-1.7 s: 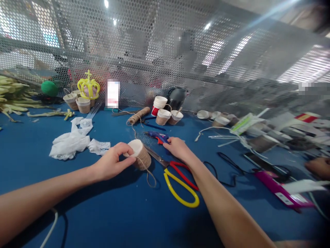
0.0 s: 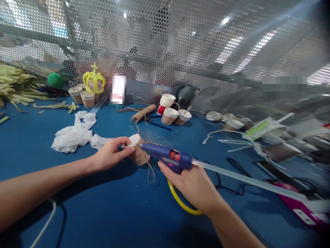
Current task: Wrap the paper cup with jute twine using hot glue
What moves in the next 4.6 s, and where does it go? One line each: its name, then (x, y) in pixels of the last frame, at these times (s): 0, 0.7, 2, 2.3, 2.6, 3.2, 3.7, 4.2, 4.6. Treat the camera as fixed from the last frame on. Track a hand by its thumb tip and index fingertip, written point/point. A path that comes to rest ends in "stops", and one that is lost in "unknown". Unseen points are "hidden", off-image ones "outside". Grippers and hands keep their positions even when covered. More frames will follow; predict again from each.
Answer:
blue hot glue gun: (170, 158) (171, 158) (173, 152) (173, 153) (172, 157) (171, 158) (173, 155) (175, 151) (175, 149)
right hand: (160, 161)/(160, 166) (162, 161)/(159, 163) (164, 159)/(168, 171) (164, 160)/(163, 167) (167, 164)/(159, 162) (164, 161)/(161, 166) (164, 160)/(166, 168) (166, 157)/(170, 169) (165, 156)/(172, 171)

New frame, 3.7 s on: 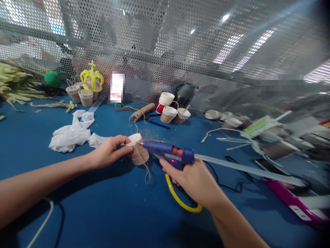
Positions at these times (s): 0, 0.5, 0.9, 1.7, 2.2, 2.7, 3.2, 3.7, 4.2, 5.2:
blue hot glue gun: (172, 153) (173, 149) (173, 147) (174, 148) (174, 147) (173, 148) (173, 150) (174, 150) (172, 151) (166, 158)
right hand: (162, 159)/(165, 167) (164, 155)/(169, 167) (164, 154)/(170, 169) (163, 156)/(169, 168) (163, 154)/(170, 167) (162, 156)/(167, 167) (163, 156)/(173, 172) (163, 156)/(170, 169) (163, 159)/(167, 170) (159, 163)/(156, 167)

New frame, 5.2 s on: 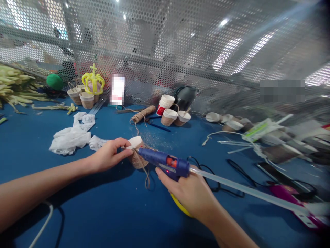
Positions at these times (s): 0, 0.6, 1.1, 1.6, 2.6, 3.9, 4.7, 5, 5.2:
twine-wrapped paper cup: (138, 154) (139, 153) (139, 153) (139, 153) (136, 152) (139, 171) stops
blue hot glue gun: (167, 163) (174, 156) (173, 152) (182, 135) (173, 143) stops
left hand: (133, 150)/(132, 154) (133, 151)/(133, 153) (133, 151)/(132, 154) (133, 150)/(132, 154) (132, 149)/(131, 152) (135, 165)/(135, 169) (130, 164)/(131, 166) (129, 167)/(133, 163) (130, 164)/(134, 163)
right hand: (160, 167)/(156, 171) (166, 163)/(166, 172) (164, 159)/(166, 166) (174, 141)/(175, 146) (140, 168)/(143, 168) (153, 158)/(157, 168) (149, 158)/(143, 155) stops

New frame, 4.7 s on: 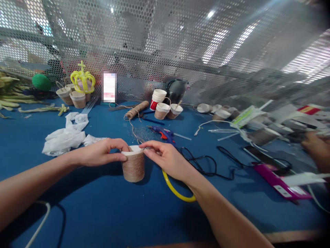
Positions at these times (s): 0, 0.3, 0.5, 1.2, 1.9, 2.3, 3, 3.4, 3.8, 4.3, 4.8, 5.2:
twine-wrapped paper cup: (134, 164) (134, 164) (134, 164) (132, 165) (129, 167) (128, 167) (126, 168) (126, 169) (126, 170) (125, 160) (124, 156) (126, 153)
left hand: (126, 159)/(127, 160) (125, 161)/(129, 158) (126, 158)/(130, 157) (123, 160)/(126, 159) (131, 162)/(129, 161) (129, 165)/(130, 162) (131, 161)/(132, 162) (127, 162)/(131, 165) (128, 162)/(128, 164) (124, 152)/(122, 154) (123, 150)/(121, 152) (124, 149)/(123, 151)
right hand: (144, 150)/(138, 149) (144, 150)/(139, 150) (144, 150)/(138, 149) (142, 151)/(137, 150) (138, 153)/(130, 149) (141, 153)/(133, 152) (137, 154)/(132, 158) (136, 155)/(129, 157) (135, 157)/(129, 159) (153, 141)/(149, 141) (148, 147)/(150, 148) (149, 146)/(150, 149)

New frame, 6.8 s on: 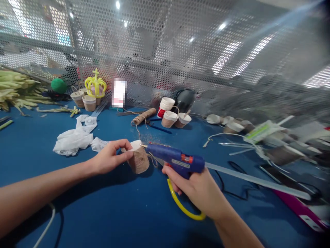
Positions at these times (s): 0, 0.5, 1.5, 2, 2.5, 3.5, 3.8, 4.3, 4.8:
blue hot glue gun: (178, 161) (170, 164) (170, 166) (173, 165) (175, 161) (174, 162) (175, 160) (174, 161) (174, 162)
right hand: (163, 167)/(165, 175) (163, 178)/(167, 187) (170, 179)/(157, 178) (171, 178)/(162, 172) (166, 167)/(167, 177) (163, 169)/(167, 181) (165, 166)/(170, 177) (163, 168)/(166, 178) (163, 169)/(166, 179)

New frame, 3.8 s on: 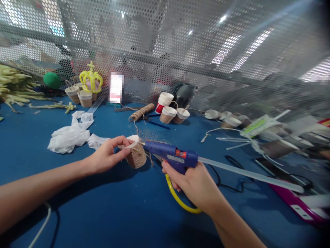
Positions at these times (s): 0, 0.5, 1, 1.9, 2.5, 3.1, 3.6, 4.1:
blue hot glue gun: (174, 156) (173, 157) (173, 158) (169, 163) (173, 156) (168, 163) (170, 162) (173, 158)
right hand: (163, 162)/(168, 173) (162, 163)/(164, 173) (161, 165)/(165, 175) (158, 168)/(158, 176) (162, 164)/(166, 174) (159, 170)/(157, 179) (161, 169)/(158, 169) (162, 164)/(162, 169)

